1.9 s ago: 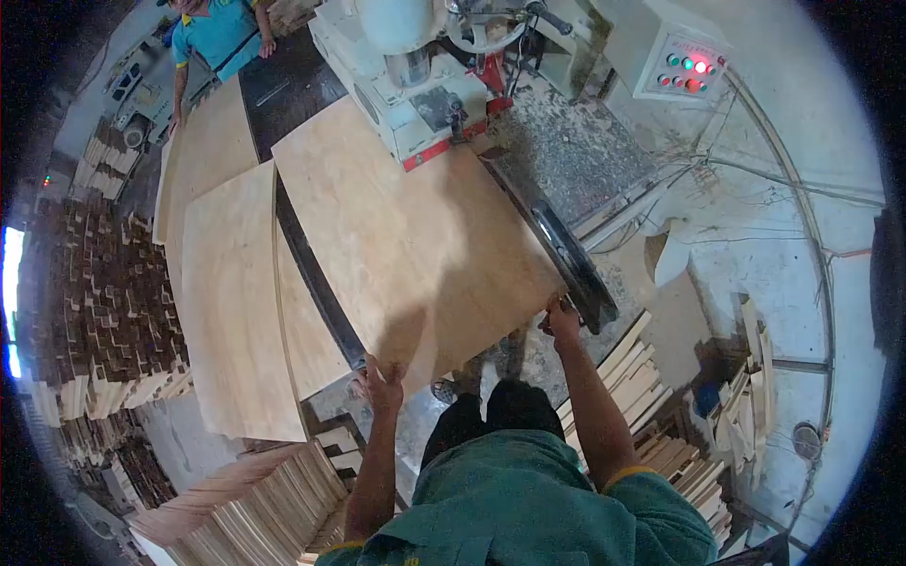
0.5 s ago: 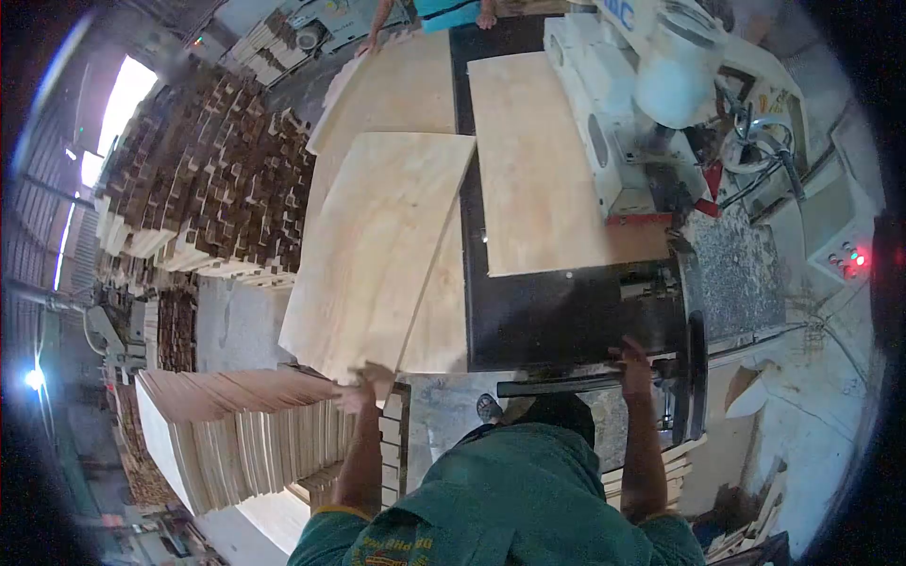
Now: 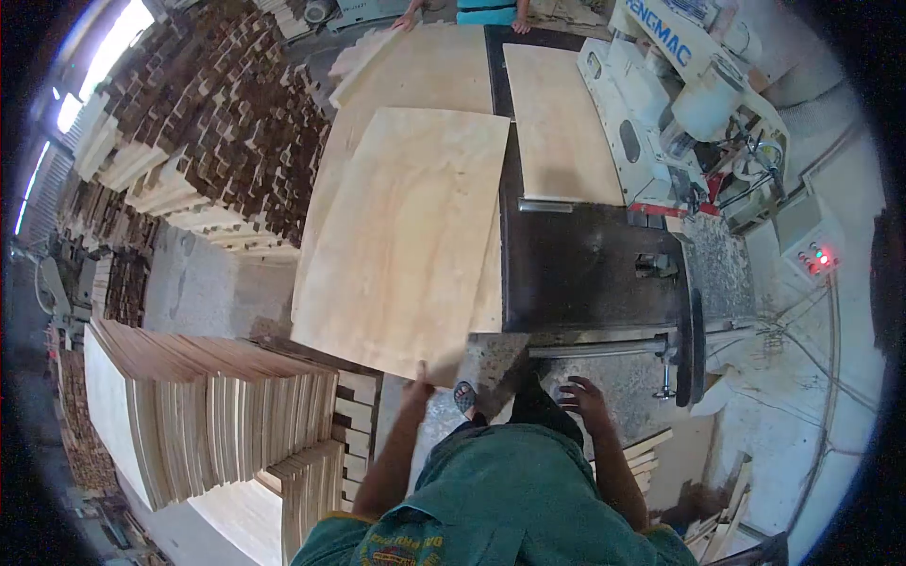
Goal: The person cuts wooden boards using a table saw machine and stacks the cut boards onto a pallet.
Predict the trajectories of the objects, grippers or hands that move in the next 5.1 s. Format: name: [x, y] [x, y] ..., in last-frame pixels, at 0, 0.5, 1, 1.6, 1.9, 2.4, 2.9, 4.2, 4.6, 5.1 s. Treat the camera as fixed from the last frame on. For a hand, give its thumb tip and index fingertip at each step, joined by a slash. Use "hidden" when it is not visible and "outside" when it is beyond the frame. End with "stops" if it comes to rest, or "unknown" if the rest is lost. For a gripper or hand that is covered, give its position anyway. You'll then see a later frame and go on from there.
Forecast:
light plywood board: [408, 238] [420, 273] [458, 313] [598, 411] [614, 411] [621, 395] [619, 374] [605, 275] [586, 248] [582, 212]
left hand: [421, 367]/[431, 371] [317, 405]/[334, 401] [390, 438]/[380, 417] [519, 526]/[506, 511] [544, 522]/[535, 507] [548, 510]/[537, 492] [552, 496]/[540, 478] [553, 362]/[535, 341] [562, 320]/[554, 300] [548, 302]/[526, 282]
right hand: [572, 388]/[570, 378] [506, 395]/[513, 381] [558, 417]/[562, 407] [651, 505]/[652, 498] [664, 499]/[665, 491] [670, 494]/[666, 488] [646, 484]/[635, 484] [659, 375]/[646, 381] [659, 336]/[647, 344] [662, 291]/[648, 298]

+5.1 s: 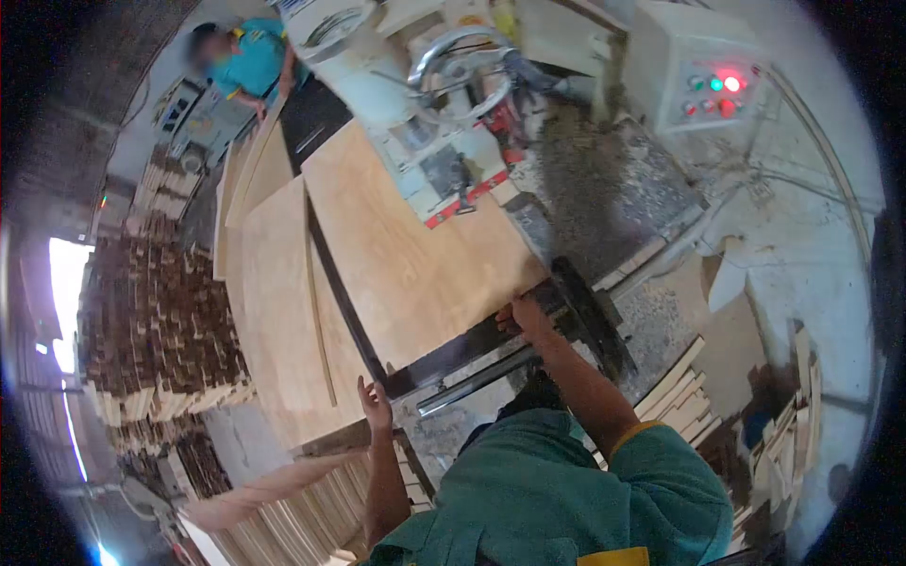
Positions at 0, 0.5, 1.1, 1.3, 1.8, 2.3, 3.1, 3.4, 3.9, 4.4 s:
light plywood board: [280, 297] [280, 297] [252, 344] [248, 345] [246, 366] [294, 412] [399, 533] [424, 553] [479, 545] [513, 523]
light plywood board: [403, 255] [299, 263] stops
left hand: [380, 384]/[358, 376] [364, 460]/[368, 457] [268, 400]/[257, 401] [253, 393]/[249, 399] [288, 424]/[282, 429] [354, 466]/[345, 462] [445, 551]/[421, 539] [460, 559]/[435, 547] [491, 542]/[463, 526] [513, 519]/[484, 502]
right hand: [510, 291]/[499, 307] [474, 282]/[476, 278] [436, 395]/[443, 384] [447, 423]/[454, 413] [421, 422]/[425, 414] [507, 434]/[506, 427] [551, 506]/[551, 491] [571, 520]/[578, 506] [607, 505]/[612, 488] [632, 484]/[637, 467]

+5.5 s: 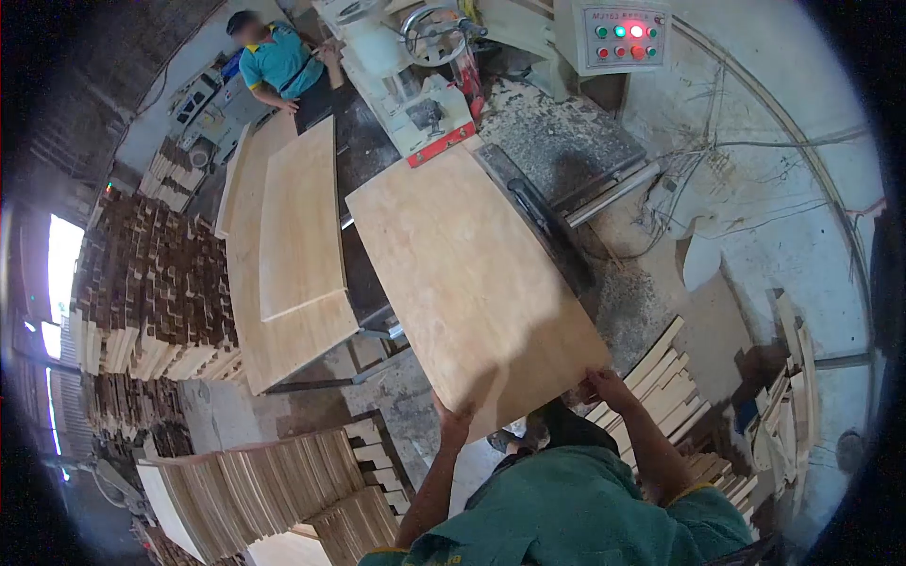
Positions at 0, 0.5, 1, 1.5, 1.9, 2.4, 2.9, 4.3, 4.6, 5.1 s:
light plywood board: [474, 283] [454, 240] [438, 223] [417, 204] [295, 117] stops
light plywood board: [299, 219] [299, 219] [299, 219] [299, 219] [299, 219] [299, 219] [299, 219] [314, 234] [321, 268] [318, 309]
left hand: [474, 405]/[438, 383] [447, 347]/[417, 330] [420, 342]/[392, 337] [458, 480]/[455, 483] [465, 515]/[470, 514] [411, 486]/[416, 488] [377, 472]/[385, 473] [252, 297]/[249, 300] [271, 344]/[267, 348] [300, 393]/[290, 387]
right hand: [591, 369]/[582, 383] [558, 317]/[554, 330] [527, 273]/[523, 286] [501, 238]/[495, 248] [532, 341]/[524, 336] [600, 417]/[600, 413] [501, 356]/[499, 359] [466, 398]/[471, 393] [447, 355]/[452, 359] [396, 322]/[397, 320]

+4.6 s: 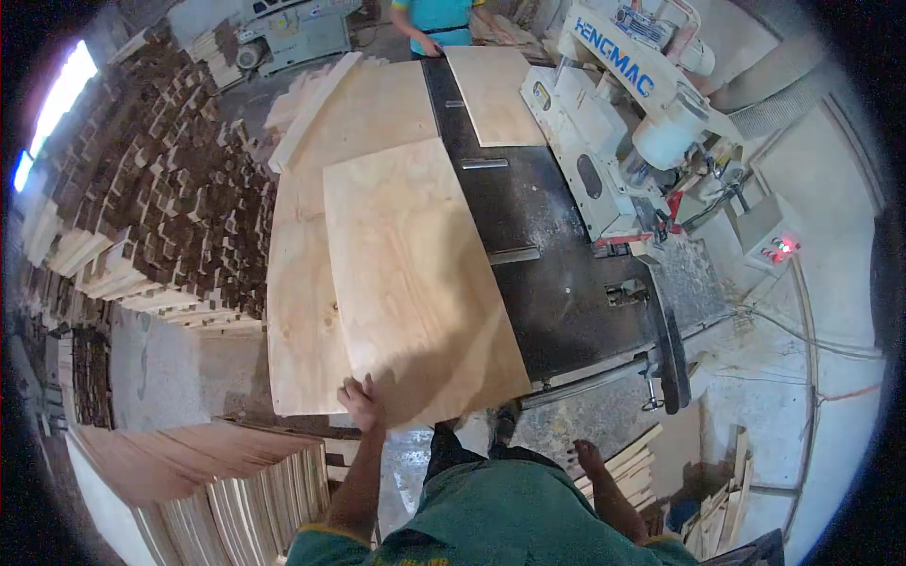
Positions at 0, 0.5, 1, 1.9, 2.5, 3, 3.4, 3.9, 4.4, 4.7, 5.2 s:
light plywood board: [418, 283] [425, 347] [457, 424] [552, 458] [621, 409] [629, 403] [624, 393] [614, 357] [616, 325] [601, 304] [585, 267]
left hand: [366, 379]/[354, 382] [417, 462]/[395, 450] [460, 547]/[440, 537] [529, 565]/[510, 554] [592, 521]/[578, 506] [591, 515]/[575, 500] [591, 504]/[569, 488] [582, 460]/[567, 442] [590, 419]/[576, 399] [572, 391]/[558, 370] [556, 343]/[541, 318]
right hand: [576, 441]/[570, 442] [577, 412]/[570, 408] [584, 479]/[583, 470] [625, 516]/[631, 497] [670, 474]/[674, 459] [678, 476]/[677, 461] [658, 486]/[653, 477] [653, 448]/[647, 444] [666, 405]/[654, 412] [659, 380]/[648, 389] [648, 344]/[638, 353]

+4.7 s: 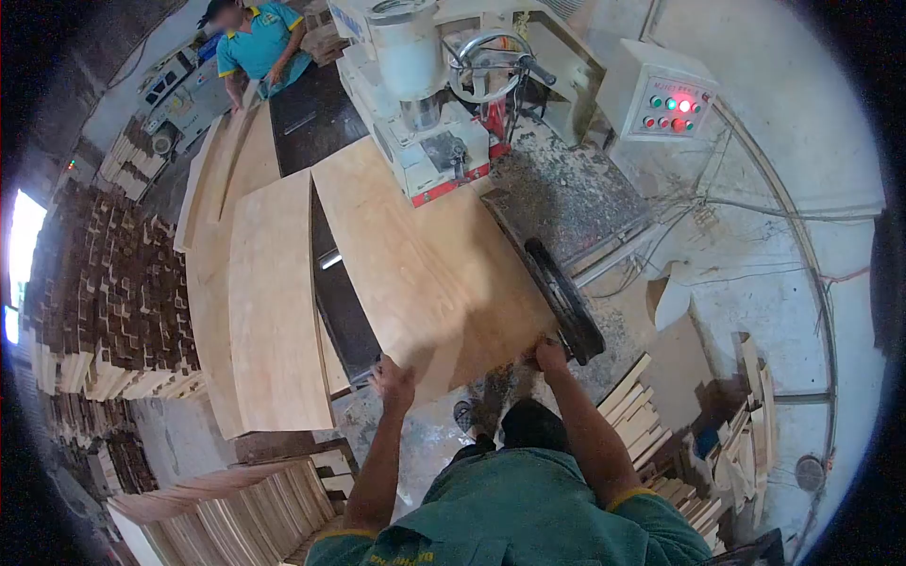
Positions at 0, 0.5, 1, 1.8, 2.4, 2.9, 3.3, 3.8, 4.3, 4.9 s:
light plywood board: [276, 304] [276, 304] [276, 304] [278, 301] [301, 315] [314, 342] [384, 401] [488, 431] [521, 398] [507, 368]
light plywood board: [425, 269] [410, 233] [386, 217] [312, 138] stops
left hand: [413, 370]/[385, 352] [388, 324]/[362, 305] [374, 276]/[343, 266] [253, 408]/[240, 414] [291, 435]/[273, 436] [311, 447]/[292, 431] [412, 514]/[384, 501] [496, 532]/[470, 522] [520, 505]/[493, 490] [509, 482]/[479, 467]
right hand: [537, 332]/[528, 345] [516, 291]/[507, 305] [481, 261]/[479, 273] [491, 348]/[489, 345] [471, 427]/[473, 422] [504, 453]/[503, 447] [545, 457]/[543, 447] [594, 491]/[592, 480] [620, 460]/[618, 449] [594, 444]/[586, 450]

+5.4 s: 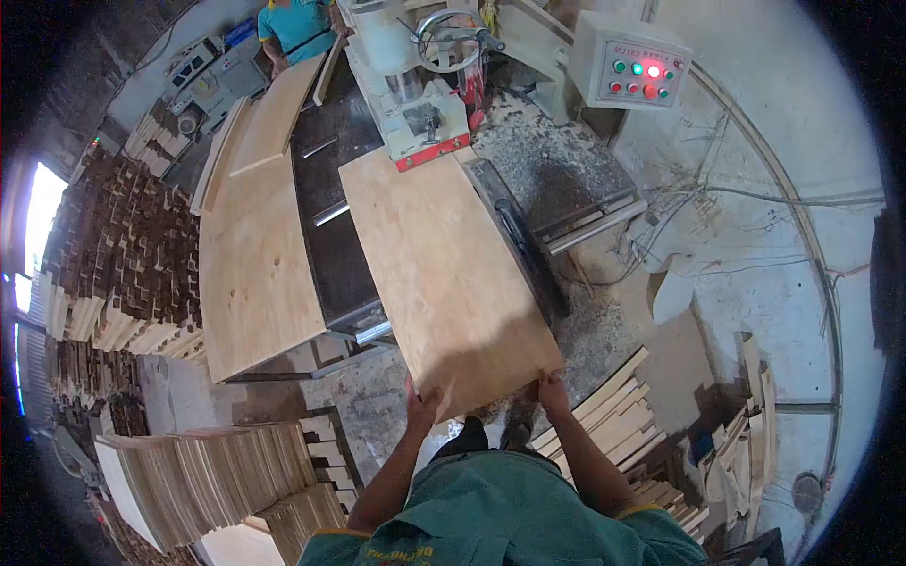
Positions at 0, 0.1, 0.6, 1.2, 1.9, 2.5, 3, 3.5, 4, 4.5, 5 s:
light plywood board: [446, 276] [442, 269] [414, 236] [402, 198] [377, 174] [320, 123] stops
light plywood board: [275, 116] [275, 116] [275, 116] [275, 116] [275, 116] [184, 223] [209, 281] [226, 368] [439, 493] [494, 457] [488, 401]
left hand: [441, 390]/[417, 371] [437, 381]/[411, 360] [415, 335]/[384, 316] [392, 279]/[365, 264] [347, 243]/[327, 238] [258, 346]/[272, 359] [322, 415]/[326, 405] [274, 411]/[255, 405] [418, 486]/[400, 472] [454, 465]/[436, 446] [461, 455]/[440, 432]
right hand: [539, 370]/[540, 379] [535, 363]/[528, 375] [516, 314]/[508, 328] [487, 265]/[487, 279] [462, 226]/[464, 238] [426, 252]/[428, 261] [342, 371]/[345, 375] [401, 394]/[399, 393] [533, 459]/[529, 452] [573, 431]/[568, 424] [576, 428]/[563, 436]

